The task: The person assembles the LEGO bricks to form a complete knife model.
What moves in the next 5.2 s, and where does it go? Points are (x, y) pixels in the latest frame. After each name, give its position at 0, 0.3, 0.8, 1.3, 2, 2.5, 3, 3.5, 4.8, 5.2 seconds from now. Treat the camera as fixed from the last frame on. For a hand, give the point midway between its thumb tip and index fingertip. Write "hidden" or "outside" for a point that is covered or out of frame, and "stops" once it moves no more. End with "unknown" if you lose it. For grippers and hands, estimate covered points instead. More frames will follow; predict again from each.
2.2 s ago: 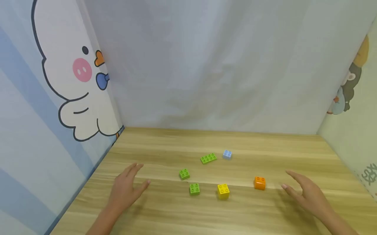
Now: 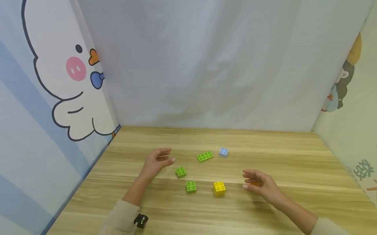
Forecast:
long green LEGO plate: (205, 157) (205, 157) (205, 157) (205, 157) (205, 157) (205, 157) (204, 156) (204, 155) (213, 165) (214, 171)
left hand: (172, 152) (175, 153) (181, 150) (187, 151) (197, 153) (198, 154) (200, 157) (199, 154) (206, 163) (208, 167)
right hand: (238, 174) (234, 174) (226, 175) (220, 177) (217, 180) (215, 183) (216, 185) (215, 183) stops

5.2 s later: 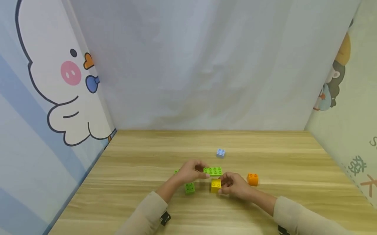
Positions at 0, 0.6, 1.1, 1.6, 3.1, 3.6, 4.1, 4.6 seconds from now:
long green LEGO plate: (213, 172) (214, 177) (216, 180) stops
left hand: (206, 168) (208, 173) (209, 176) stops
right hand: (215, 182) (216, 182) (215, 182) (214, 182) (214, 182) (214, 182) (215, 179) (221, 170)

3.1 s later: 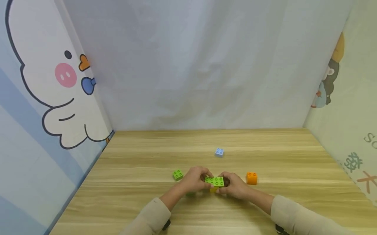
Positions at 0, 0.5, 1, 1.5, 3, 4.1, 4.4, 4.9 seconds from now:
right hand: (213, 182) (212, 182) (214, 179) (220, 170) (218, 149) (216, 149) (216, 152) (216, 154)

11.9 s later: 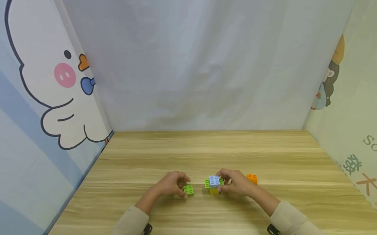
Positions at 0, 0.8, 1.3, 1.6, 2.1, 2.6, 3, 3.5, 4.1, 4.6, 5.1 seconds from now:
green square LEGO brick: (188, 190) (188, 189) (190, 184) (192, 181) (195, 179) (199, 176) (202, 174) (207, 173) (212, 174) (213, 176) (214, 177)
left hand: (186, 185) (186, 186) (188, 181) (189, 179) (192, 176) (195, 174) (199, 171) (203, 170) (207, 170) (209, 171) (210, 173)

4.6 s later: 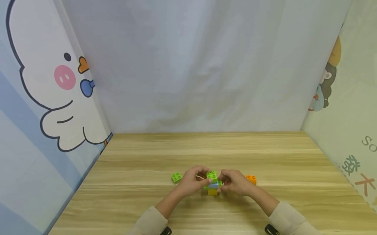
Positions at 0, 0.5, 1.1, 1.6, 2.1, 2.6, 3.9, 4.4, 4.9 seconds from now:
left hand: (208, 172) (210, 174) (210, 175) (210, 175) (205, 174) (196, 172) (178, 173) stops

